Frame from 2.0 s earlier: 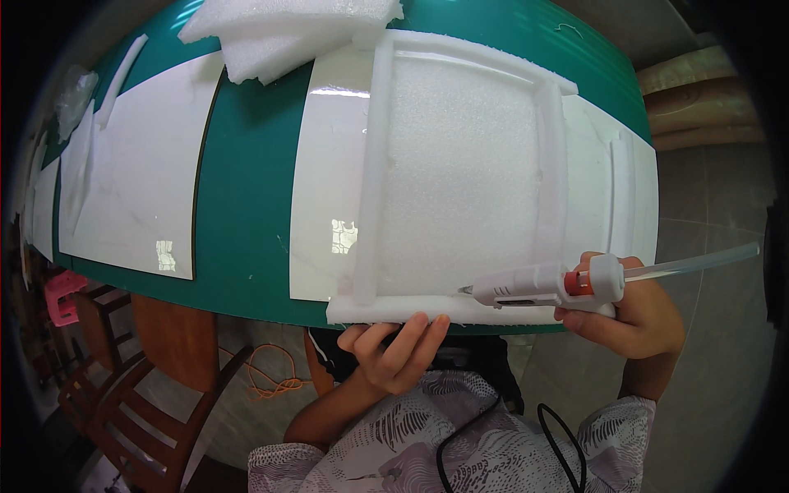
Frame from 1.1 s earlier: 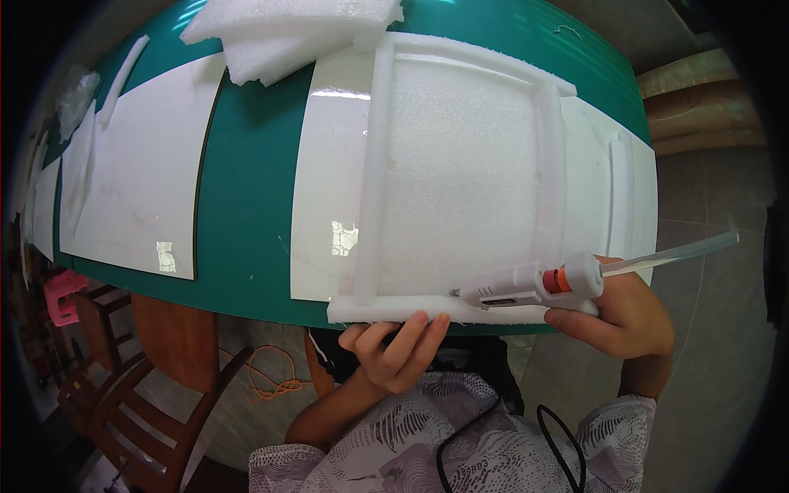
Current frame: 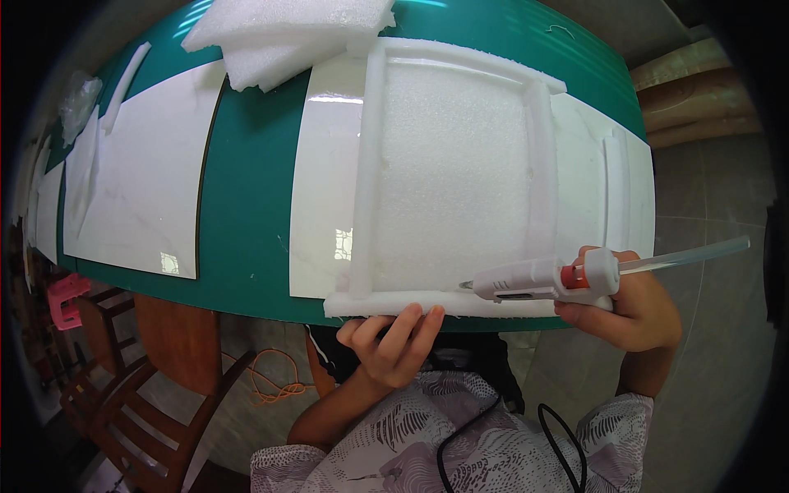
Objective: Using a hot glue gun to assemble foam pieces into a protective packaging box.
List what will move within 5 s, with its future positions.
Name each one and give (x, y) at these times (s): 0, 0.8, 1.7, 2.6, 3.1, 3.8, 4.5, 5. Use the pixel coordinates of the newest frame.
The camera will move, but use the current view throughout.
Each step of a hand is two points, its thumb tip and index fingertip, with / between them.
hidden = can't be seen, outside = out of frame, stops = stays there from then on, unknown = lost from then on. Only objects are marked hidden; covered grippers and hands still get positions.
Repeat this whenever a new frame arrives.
white hot glue gun: (558, 279) (602, 276) (620, 309) (616, 315) (615, 317) (633, 303) (619, 304) (632, 287)
left hand: (420, 314)/(438, 312) (446, 313)/(434, 309) (452, 311)/(431, 306) unknown
right hand: (566, 317)/(560, 291) (606, 314)/(597, 280) (622, 348)/(628, 317) (611, 350)/(622, 327) (611, 351)/(623, 329) (628, 341)/(629, 311) (620, 346)/(622, 312) (635, 326)/(617, 288)

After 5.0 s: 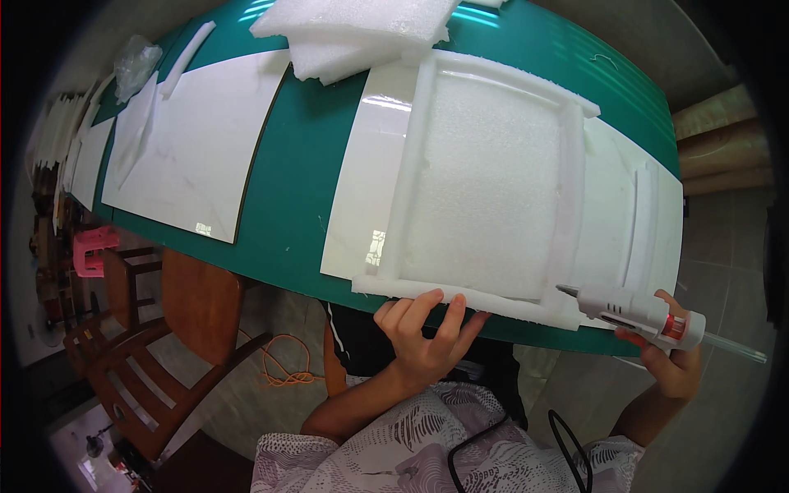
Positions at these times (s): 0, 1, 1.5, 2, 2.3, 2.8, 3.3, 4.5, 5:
white hot glue gun: (647, 317) (478, 261) (479, 260) (478, 261) (477, 263) (499, 266) (494, 251) (675, 209) (616, 209)
long white foam strip: (466, 299) (474, 289) stops
left hand: (475, 314)/(463, 300) (492, 305)/(478, 294) (495, 305)/(479, 294) (494, 306)/(479, 295) (494, 306)/(478, 294) (494, 305)/(478, 294) (495, 304)/(478, 293) (480, 303)/(464, 291) (475, 297)/(459, 289)
right hand: (644, 357)/(633, 317) (501, 306)/(487, 267) (506, 303)/(492, 271) (503, 305)/(492, 273) (501, 307)/(491, 272) (517, 312)/(509, 282) (511, 295)/(502, 259) (658, 230)/(658, 217) (616, 237)/(628, 218)

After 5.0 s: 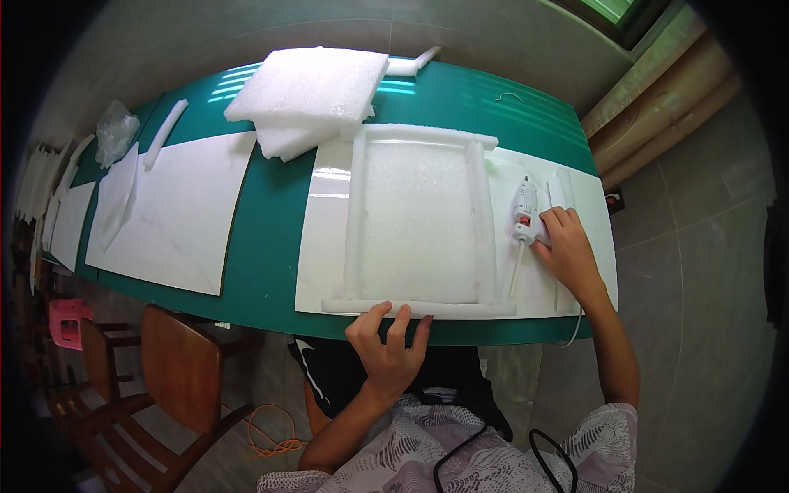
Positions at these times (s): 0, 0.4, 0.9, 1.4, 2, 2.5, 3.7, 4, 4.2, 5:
long white foam strip: (419, 309) (420, 310) (420, 310) (423, 309) (424, 307) (425, 307) (418, 300) (417, 304) (417, 315) (406, 334)
white foam strip: (355, 214) (355, 214) (355, 214) (355, 214) (355, 214) (355, 214) (357, 216) (356, 222) (354, 229) (342, 228)
right hand: (539, 241)/(544, 222) (539, 250)/(545, 223) (494, 155)/(491, 138) (412, 122)/(411, 129) (362, 137)/(368, 130) (363, 140)/(371, 130) (487, 233)/(496, 203) (495, 239)/(497, 209) (492, 254)/(496, 219) (487, 276)/(490, 228)

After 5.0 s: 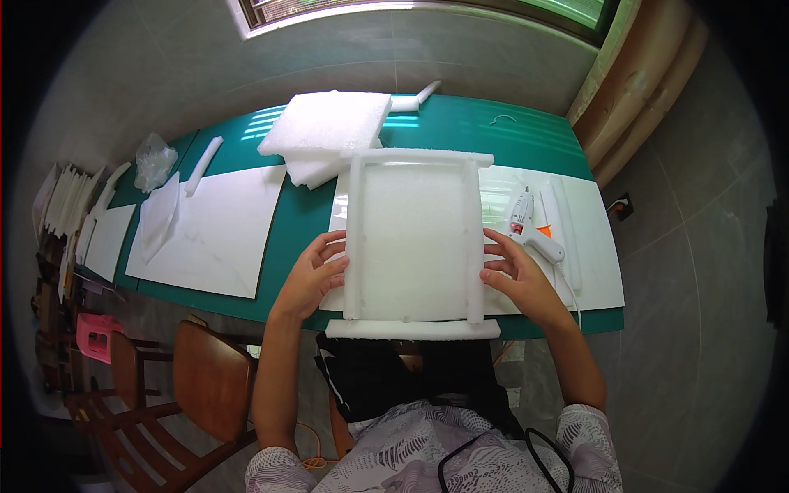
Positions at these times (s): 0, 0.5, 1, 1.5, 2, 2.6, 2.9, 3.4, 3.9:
long white foam strip: (414, 330) (419, 331) (419, 331) (418, 326) (419, 318) (418, 309) stops
left hand: (348, 256)/(348, 234) (353, 250)/(351, 231) (341, 334)/(315, 300) (354, 343)/(337, 313) (348, 325)/(334, 307) (356, 321)/(353, 295) (357, 318)/(355, 296) (359, 321)/(345, 287) (360, 320)/(349, 285)
right hand: (482, 273)/(485, 233) (477, 269)/(482, 230) (486, 338)/(498, 284) (486, 332)/(498, 285) (483, 325)/(496, 284) (482, 313)/(483, 283) stops

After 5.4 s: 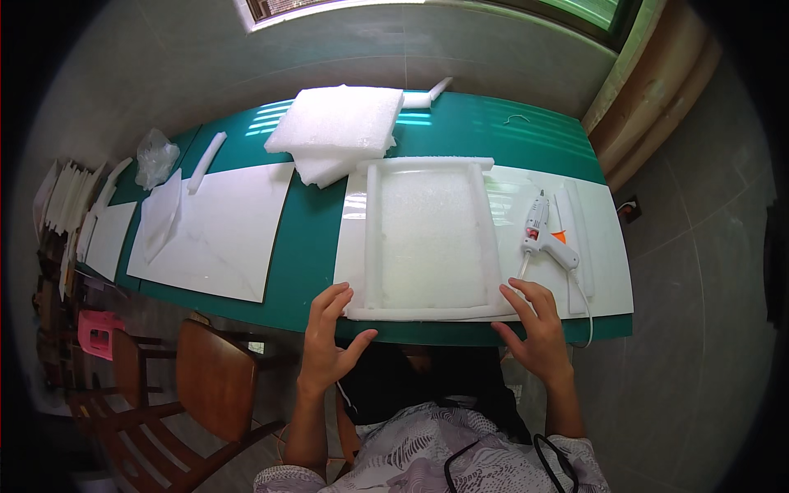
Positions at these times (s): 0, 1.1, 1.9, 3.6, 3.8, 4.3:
white foam tray with raised edges: (430, 237) (430, 237) (430, 237) (441, 254) (443, 253) (444, 238)
long white foam strip: (432, 313) (432, 313) (432, 313) (440, 339) (442, 339) (439, 318)
white foam strip: (374, 235) (374, 235) (374, 235) (379, 251) (379, 249) (376, 226)
left hand: (373, 330)/(352, 291) (297, 314)/(292, 315) (284, 312)/(282, 319) (370, 254)/(378, 245) (371, 254)/(381, 243) (370, 227)/(386, 222)
right hand: (499, 325)/(505, 288) (527, 322)/(541, 289) (533, 322)/(546, 289) (517, 274)/(518, 240) (523, 278)/(521, 242) (553, 288)/(546, 250)

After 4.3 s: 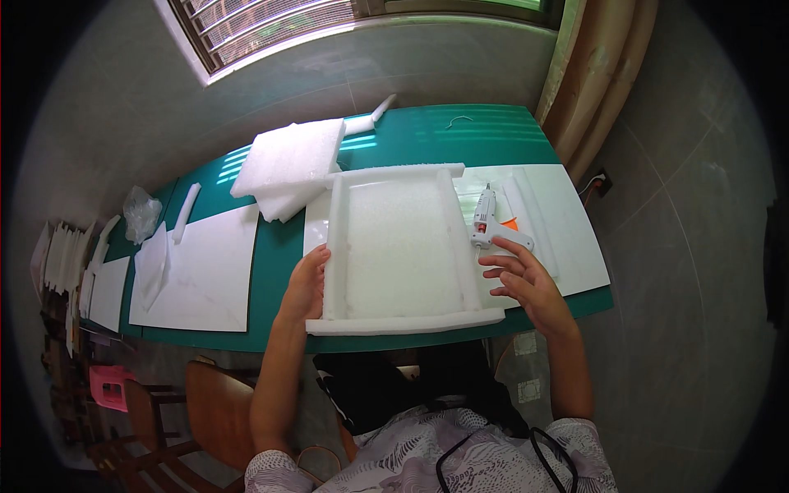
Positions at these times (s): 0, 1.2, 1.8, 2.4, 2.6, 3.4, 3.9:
white foam tray with raised edges: (397, 249) (434, 104) (440, 35) (441, 62) (435, 133) (411, 236) (408, 241)
long white foam strip: (406, 324) (439, 169) (448, 82) (447, 117) (437, 207) (420, 307) (416, 315)
white foam strip: (335, 249) (350, 98) (352, 35) (363, 60) (363, 128) (361, 237) (358, 244)
left hand: (325, 250)/(343, 243) (347, 85)/(357, 99) (354, 22)/(367, 36) (356, 50)/(370, 62) (357, 121)/(368, 129) (351, 238)/(358, 232) (364, 245)/(349, 227)
right hand: (501, 276)/(495, 241) (552, 291)/(546, 265) unknown

